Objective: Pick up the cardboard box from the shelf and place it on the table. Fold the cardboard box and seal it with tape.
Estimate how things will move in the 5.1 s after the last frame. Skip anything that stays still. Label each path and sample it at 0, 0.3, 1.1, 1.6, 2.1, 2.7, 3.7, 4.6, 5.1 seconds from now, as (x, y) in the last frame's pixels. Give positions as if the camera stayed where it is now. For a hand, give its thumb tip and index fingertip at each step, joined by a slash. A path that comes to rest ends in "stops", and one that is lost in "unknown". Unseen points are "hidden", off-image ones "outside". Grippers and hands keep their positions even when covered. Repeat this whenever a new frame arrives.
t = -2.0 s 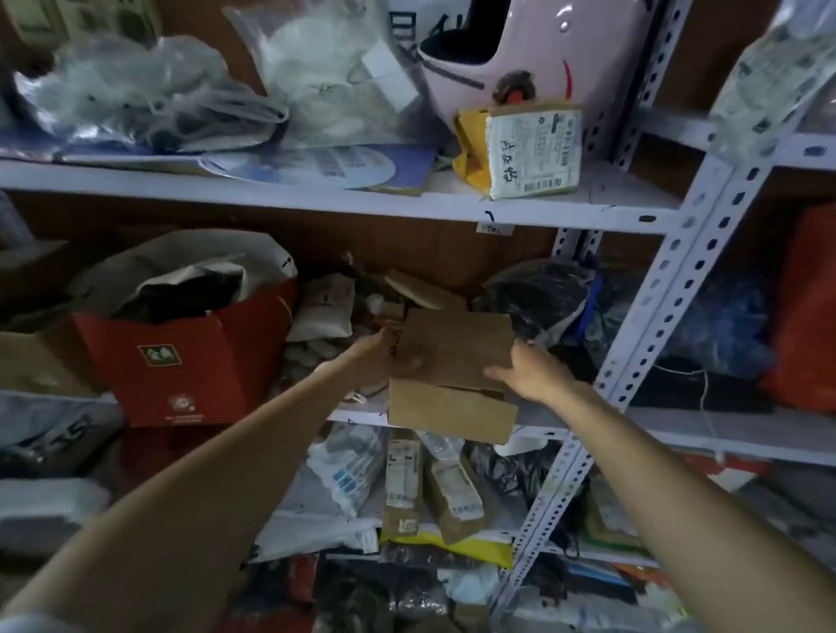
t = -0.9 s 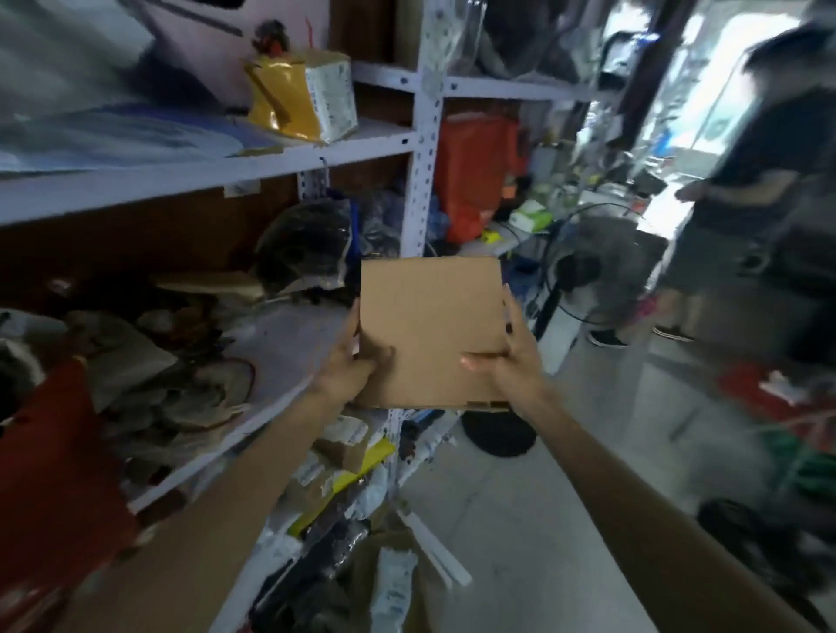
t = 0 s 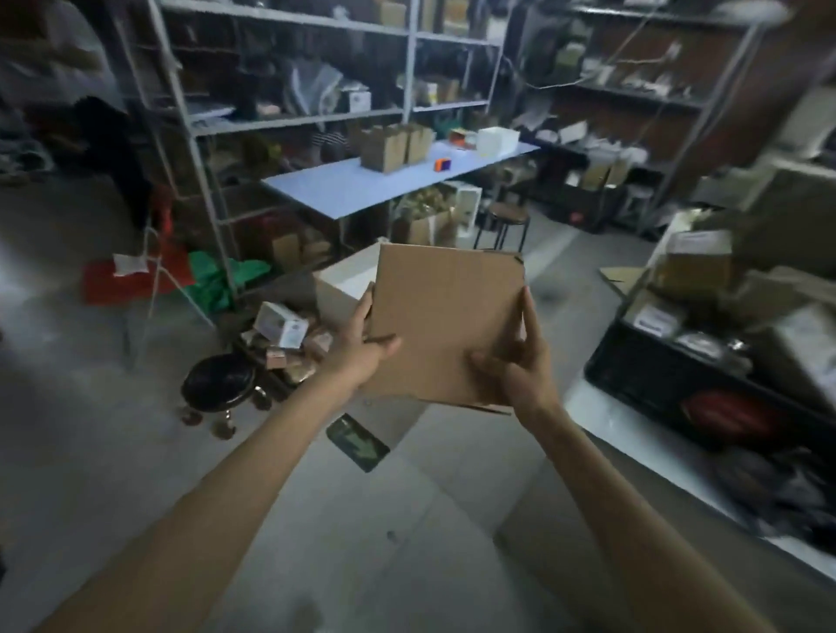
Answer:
closed brown cardboard box: (447, 324) (488, 280) (537, 212) (546, 185) (560, 174) (536, 148) (472, 134) (425, 139) (416, 149)
left hand: (400, 335)/(370, 286) (450, 284)/(436, 242) (515, 211)/(507, 186) (529, 185)/(524, 169) (546, 175)/(539, 161) (526, 150)/(515, 140) (467, 135)/(454, 128) (421, 140)/(407, 136) (412, 150)/(396, 143)
right hand: (472, 358)/(521, 287) (504, 309)/(557, 260) (546, 224)/(579, 204) (553, 191)/(581, 176) (567, 179)/(587, 166) (544, 153)/(552, 138) (479, 136)/(475, 123) (433, 139)/(426, 130) (422, 150)/(412, 141)

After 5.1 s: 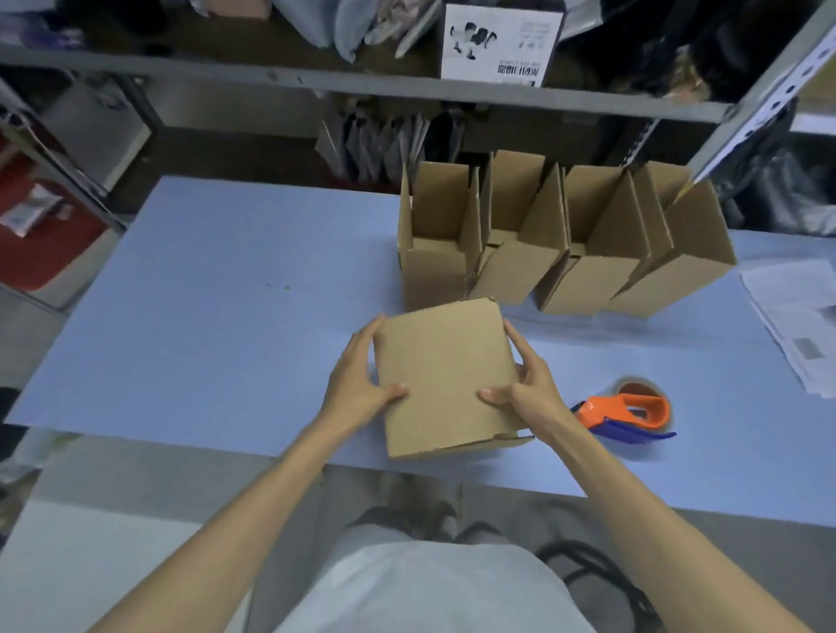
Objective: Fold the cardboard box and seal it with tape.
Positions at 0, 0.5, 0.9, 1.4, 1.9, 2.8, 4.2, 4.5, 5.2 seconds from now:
closed brown cardboard box: (447, 378) (425, 390) (428, 379) (432, 376) (422, 372) (414, 361) stops
orange and blue tape dispenser: (627, 412) (627, 412) (627, 412) (627, 412) (627, 412) (604, 392) (524, 372) (542, 387) (537, 388)
left hand: (409, 382)/(382, 316) (454, 369)/(451, 322) (455, 347)/(435, 310) (468, 332)/(455, 313) (479, 360)/(488, 339) (495, 370)/(494, 328) (472, 357)/(482, 363) (434, 359)/(436, 364) (455, 369)/(446, 369)
right hand: (481, 394)/(500, 321) (454, 366)/(471, 321) (491, 356)/(505, 352) (494, 366)/(491, 376) (485, 370)/(484, 378) (615, 417)/(614, 402) (525, 402)/(530, 361) (549, 414)/(559, 385) (538, 412)/(539, 375)

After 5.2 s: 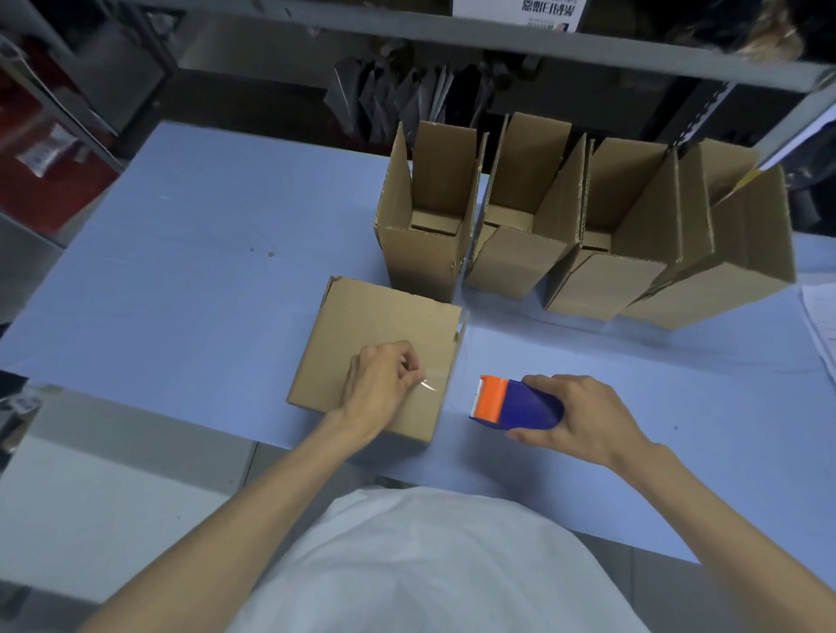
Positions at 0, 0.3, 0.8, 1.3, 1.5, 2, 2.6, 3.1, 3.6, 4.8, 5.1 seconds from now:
orange and blue tape dispenser: (517, 403) (495, 401) (512, 385) (512, 375) (506, 370) (504, 368) (496, 372) (530, 373) (518, 370) (532, 345) (534, 365)
left hand: (424, 370)/(414, 370) (426, 368)/(386, 357) (435, 392)/(450, 386) (465, 337)/(479, 354) (462, 340)/(477, 347) (457, 341)/(462, 345) (441, 353)/(437, 352) (427, 342)/(417, 342) (431, 334)/(408, 324) (443, 356)/(461, 351) (465, 343)/(451, 301)
right hand: (510, 434)/(522, 389) (490, 426)/(506, 394) (503, 409)/(525, 386) (496, 415)/(515, 350) (488, 413)/(512, 337) (486, 416)/(506, 334) (483, 416)/(494, 362) (526, 405)/(533, 364) (512, 397)/(526, 359) (527, 367)/(536, 326) (532, 388)/(535, 341)

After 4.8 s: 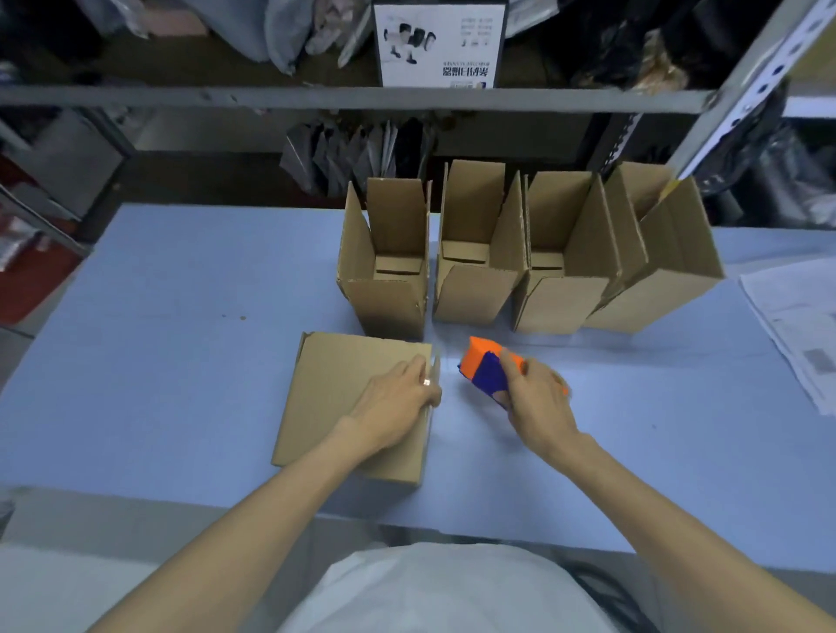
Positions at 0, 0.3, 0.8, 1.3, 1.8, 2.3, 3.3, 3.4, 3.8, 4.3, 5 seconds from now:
closed brown cardboard box: (357, 406) (357, 406) (411, 394) (388, 417) (385, 403) (387, 403) (390, 398) (392, 396) (402, 400) (375, 416) (360, 434)
orange and blue tape dispenser: (503, 371) (509, 388) (522, 397) stops
left hand: (421, 394)/(438, 386) (441, 377)/(422, 339) (376, 353)/(360, 357) (368, 390)/(340, 383) (391, 377)/(381, 370) (384, 375)/(377, 366) (375, 382)/(340, 328) (375, 384)/(346, 356) (363, 404)/(363, 402) (324, 355)/(331, 378) (375, 351)/(369, 332)
right hand: (502, 392)/(504, 351) (512, 411)/(506, 365) (439, 363)/(484, 322) (394, 377)/(453, 352) (392, 380)/(398, 374) (405, 382)/(395, 359) (399, 377)/(414, 355) (411, 370)/(422, 354) (440, 337)/(447, 310) (433, 431)/(424, 374) (434, 390)/(430, 418)

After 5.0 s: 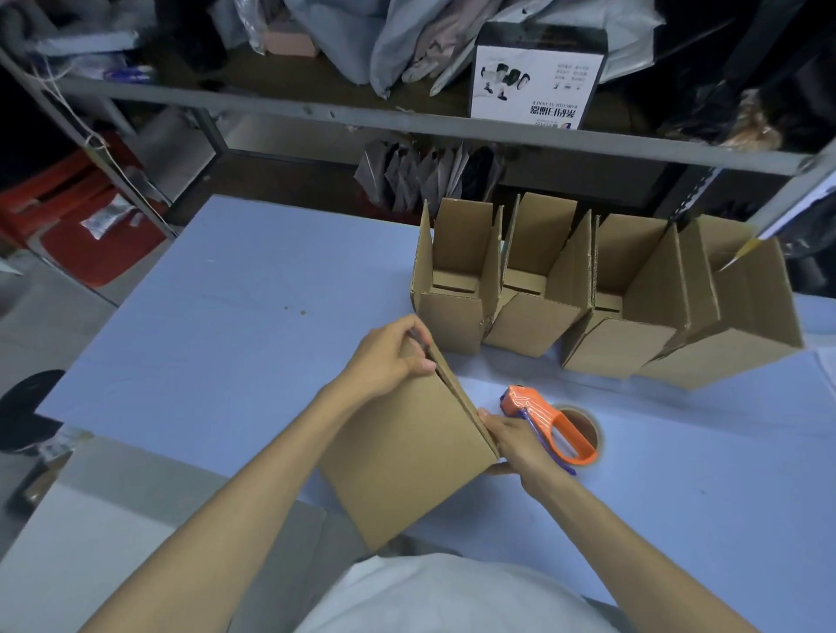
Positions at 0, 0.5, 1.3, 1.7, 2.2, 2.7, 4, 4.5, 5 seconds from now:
closed brown cardboard box: (409, 441) (412, 435) (408, 405) (384, 404) stops
orange and blue tape dispenser: (551, 426) (551, 426) (566, 414) (554, 419) (554, 416) (538, 432) (493, 414) (526, 437) (515, 446)
left hand: (432, 364)/(429, 345) (463, 372)/(465, 376) (488, 394)/(486, 357) (457, 423)/(430, 355) (507, 377)/(512, 384) (485, 405)/(487, 411) (443, 404)/(448, 413) (418, 411)/(427, 419) (434, 423)/(429, 422)
right hand: (479, 412)/(471, 439) (474, 404)/(474, 413) (517, 430)/(527, 430) (535, 450)/(557, 428) (553, 464)/(574, 449) (533, 493)/(551, 445) (493, 458)/(510, 419) (524, 477)/(527, 420) (519, 479)/(518, 422)

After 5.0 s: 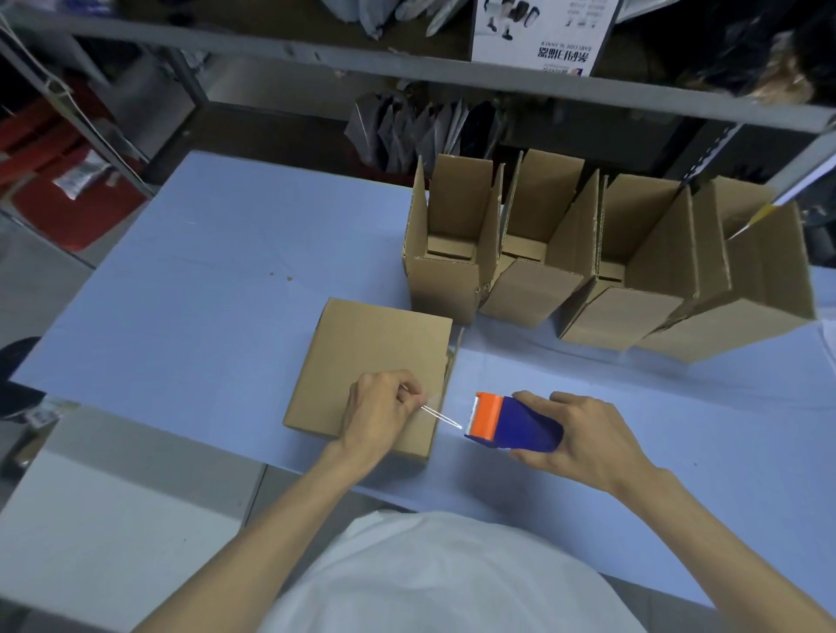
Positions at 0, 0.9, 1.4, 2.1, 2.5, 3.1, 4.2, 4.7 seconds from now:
orange and blue tape dispenser: (513, 423) (516, 439) (529, 399) (523, 399) (493, 395) (522, 401) (508, 386) (505, 385)
left hand: (426, 394)/(421, 393) (426, 393)/(384, 374) (426, 408)/(446, 408) (465, 362)/(465, 375) (430, 369)/(434, 383) (424, 364)/(416, 373) stops
right hand: (512, 452)/(514, 393) (483, 440)/(490, 417) (522, 429)/(535, 372) (506, 444)/(525, 364) (483, 441)/(498, 367) (517, 441)/(533, 392) (502, 419)/(518, 370) (501, 419)/(515, 371)

